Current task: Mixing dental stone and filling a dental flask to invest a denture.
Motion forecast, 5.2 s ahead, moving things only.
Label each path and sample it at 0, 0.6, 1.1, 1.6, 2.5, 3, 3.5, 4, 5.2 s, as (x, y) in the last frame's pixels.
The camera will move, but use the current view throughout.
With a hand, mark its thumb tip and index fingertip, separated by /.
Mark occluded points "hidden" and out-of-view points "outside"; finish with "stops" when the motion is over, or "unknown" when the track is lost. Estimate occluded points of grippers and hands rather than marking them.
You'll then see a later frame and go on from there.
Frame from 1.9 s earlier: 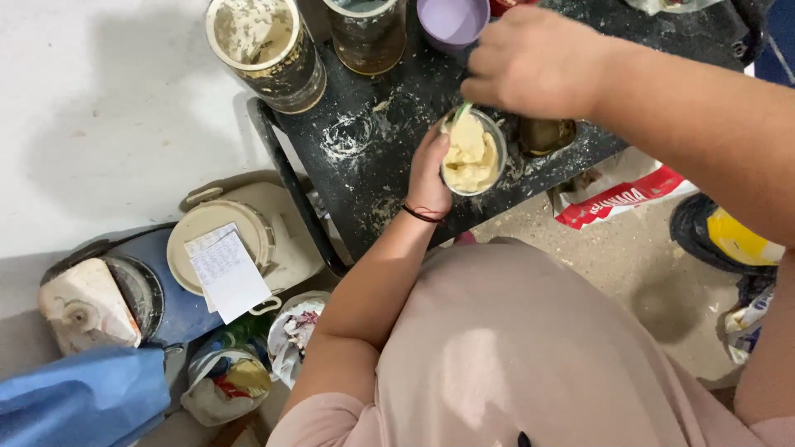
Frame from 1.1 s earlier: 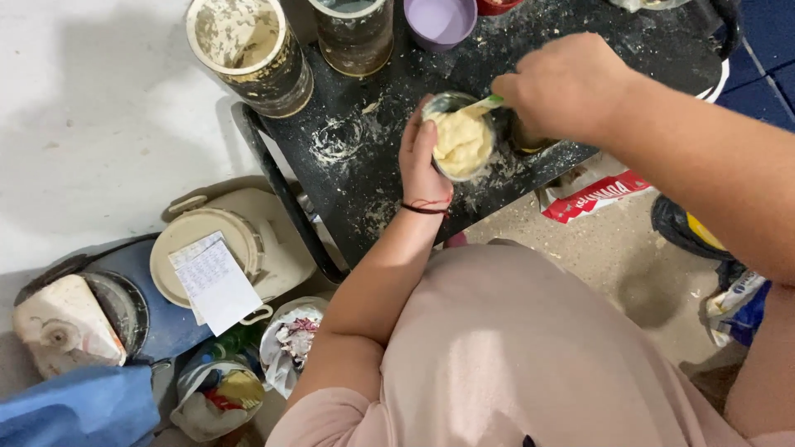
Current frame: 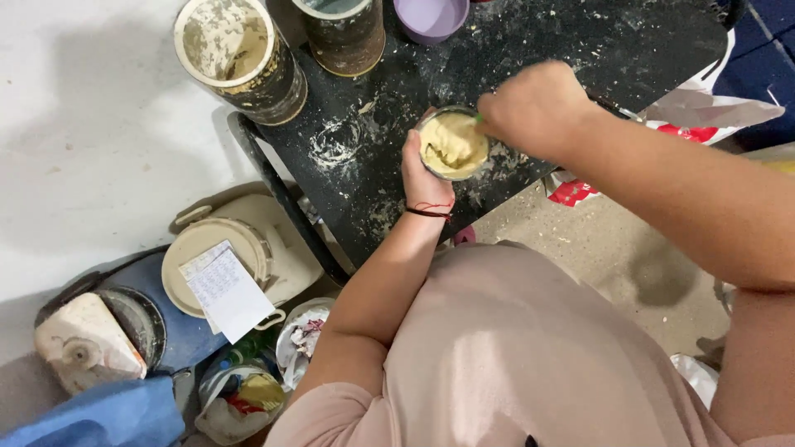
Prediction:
clear mixing cup of dental stone: (452, 144) (443, 148) (453, 142) (521, 139) (541, 128) (507, 116) (470, 119) (497, 132) (498, 104)
green plastic spatula: (479, 120) hidden hidden hidden (600, 116) (545, 123) (592, 77) (574, 77) (562, 104)
left hand: (411, 132)/(429, 111) (402, 134)/(435, 124) (409, 132)/(436, 120) (486, 130)/(502, 115) (491, 115)/(518, 95) (465, 103)/(486, 89) (426, 125)/(445, 101) (465, 134)/(461, 103) (475, 106)/(457, 92)
right hand: (490, 114)/(508, 113) (461, 142)/(490, 142) (536, 156)/(533, 161) (568, 114)/(583, 130) (631, 113)/(614, 111) (563, 121)/(557, 128) (603, 83)/(591, 90) (585, 81)/(578, 93) (570, 115)/(591, 111)

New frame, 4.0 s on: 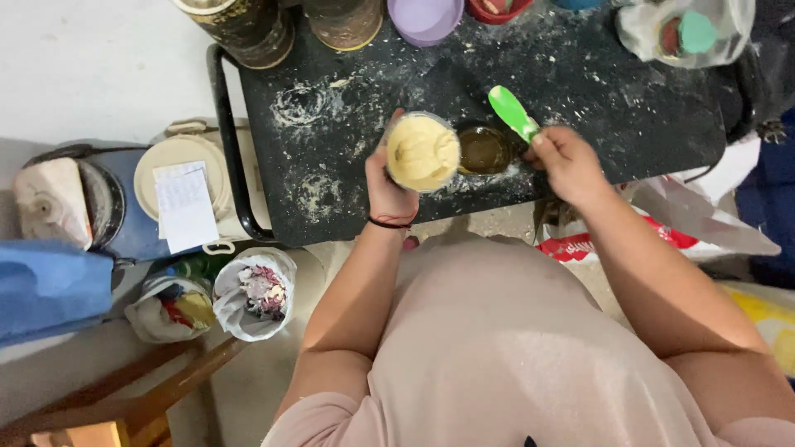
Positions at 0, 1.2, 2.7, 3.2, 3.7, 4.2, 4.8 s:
clear mixing cup of dental stone: (422, 151) (440, 127) (450, 128) (453, 127) (449, 118) (404, 125) (419, 121)
green plastic spatula: (527, 129) (483, 147) (472, 114) (476, 111) (480, 149) (518, 149) (517, 155)
left hand: (386, 141)/(401, 111) (411, 119)/(409, 100) (413, 116)/(428, 88) (420, 112)/(431, 86) (409, 106)/(426, 83) (358, 125)/(377, 114) (376, 116)/(398, 101)
right hand: (534, 137)/(527, 146) (482, 160)/(511, 165) (496, 106)/(499, 116) (492, 104)/(496, 110) (492, 146)/(490, 151) (528, 160)/(525, 146) (527, 164)/(524, 152)

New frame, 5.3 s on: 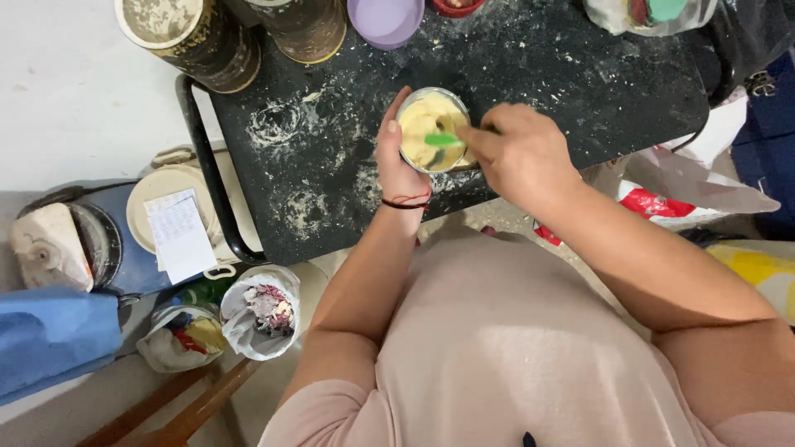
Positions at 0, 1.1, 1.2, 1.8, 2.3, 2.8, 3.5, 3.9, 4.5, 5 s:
clear mixing cup of dental stone: (432, 129) (423, 117) (403, 119) (366, 136) (374, 139) (402, 135) (425, 137) (423, 133) (376, 120) (374, 145)
green plastic spatula: (455, 139) (471, 160) (489, 151) (494, 152) (496, 142) (498, 140) (487, 153) (481, 122) (492, 134) (485, 147)
left hand: (396, 121)/(407, 89) (372, 119)/(386, 91) (355, 124)/(378, 100) (315, 144)/(340, 122) (320, 145)/(347, 122) (355, 122)/(375, 106) (388, 112)/(406, 100) (427, 131)/(411, 90) (338, 121)/(338, 98) (330, 143)/(341, 120)
right hand: (477, 142)/(462, 134) (482, 163)/(471, 161) (502, 154)/(490, 156) (502, 156)/(487, 151) (509, 144)/(488, 134) (510, 148)/(503, 131) (502, 156)/(495, 154) (501, 128)/(499, 121) (505, 143)/(492, 140) (501, 150)/(491, 142)

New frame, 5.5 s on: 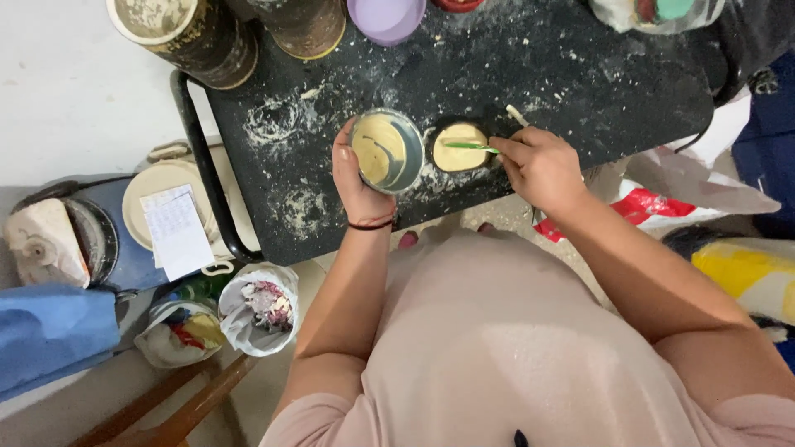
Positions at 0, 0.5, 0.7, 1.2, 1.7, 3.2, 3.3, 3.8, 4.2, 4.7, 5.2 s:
clear mixing cup of dental stone: (385, 150) (393, 155) (393, 155) (393, 160) (395, 156) (390, 149) (375, 136) (354, 108) stops
green plastic spatula: (488, 148) (503, 144) (507, 143) (485, 152) (506, 149) (446, 153) (428, 125) (368, 73) (356, 106) stops
left hand: (340, 147)/(353, 122) (348, 151)/(360, 123) (347, 151)/(360, 125) (347, 155)/(360, 127) (348, 150)/(361, 123) (350, 141)/(362, 116) (344, 145)/(345, 121) (332, 156)/(337, 124) (288, 171)/(310, 156) (326, 211)/(340, 200) (351, 220)/(356, 208)
right hand: (502, 154)/(492, 142) (513, 150)/(508, 137) (516, 151)/(513, 138) (495, 161)/(492, 148) (522, 158)/(516, 145) (453, 167)/(442, 174) (433, 139)/(423, 140) (377, 85)/(375, 74) outside outside outside

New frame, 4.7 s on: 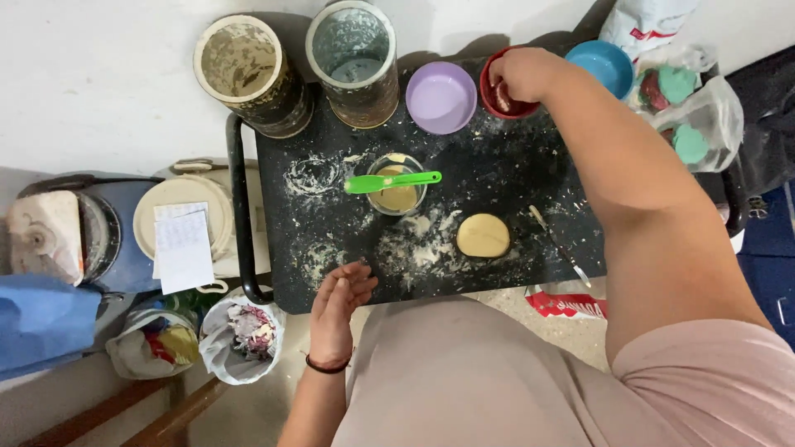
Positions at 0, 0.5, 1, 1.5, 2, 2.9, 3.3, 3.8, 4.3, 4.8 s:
pink wax denture on green cast: (506, 94) (542, 57) (530, 64) (612, 162) (559, 198) (491, 245) stops
left hand: (343, 279)/(357, 268) (366, 292)/(372, 280) (373, 299)/(376, 284) (463, 273)/(462, 209) (477, 267)/(478, 201) (458, 284)/(437, 230) (458, 284)/(437, 230) (472, 272)/(457, 259) (462, 253)/(455, 249) (454, 268)/(479, 244)
right hand: (519, 88)/(497, 86) (553, 59)/(545, 22) (533, 69)/(540, 37) (613, 165)/(631, 163) (616, 422)/(626, 412) (493, 243)/(490, 230) (492, 244)/(492, 218) (520, 241)/(524, 240) (525, 237)/(546, 264) (510, 247)/(505, 238)

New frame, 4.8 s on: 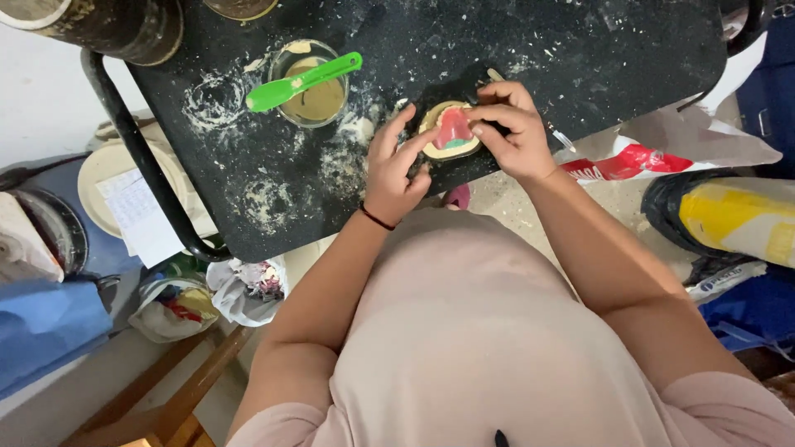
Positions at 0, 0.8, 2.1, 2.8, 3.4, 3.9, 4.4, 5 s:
brass dental flask: (450, 130) (450, 130) (445, 115) stops
pink wax denture on green cast: (452, 127) (450, 128) (447, 116) (439, 117) (438, 119) (439, 120) (441, 119) (445, 119)
thin metal wax knife: (550, 129) (550, 129) (550, 129) (550, 129) (550, 129) (550, 129) (550, 129) (531, 110)
left hand: (416, 166)/(436, 129) (403, 161)/(434, 127) (468, 182)/(405, 66) (418, 144)/(419, 60) (425, 159)/(427, 134) (425, 157)/(431, 135) (427, 158)/(432, 131) (436, 164)/(442, 133)
right hand: (475, 124)/(467, 113) (469, 127)/(465, 111) (498, 140)/(498, 108) (499, 108)/(497, 78) (460, 121)/(461, 101) (457, 124)/(459, 102) (465, 120)/(465, 96) (522, 117)/(527, 102)

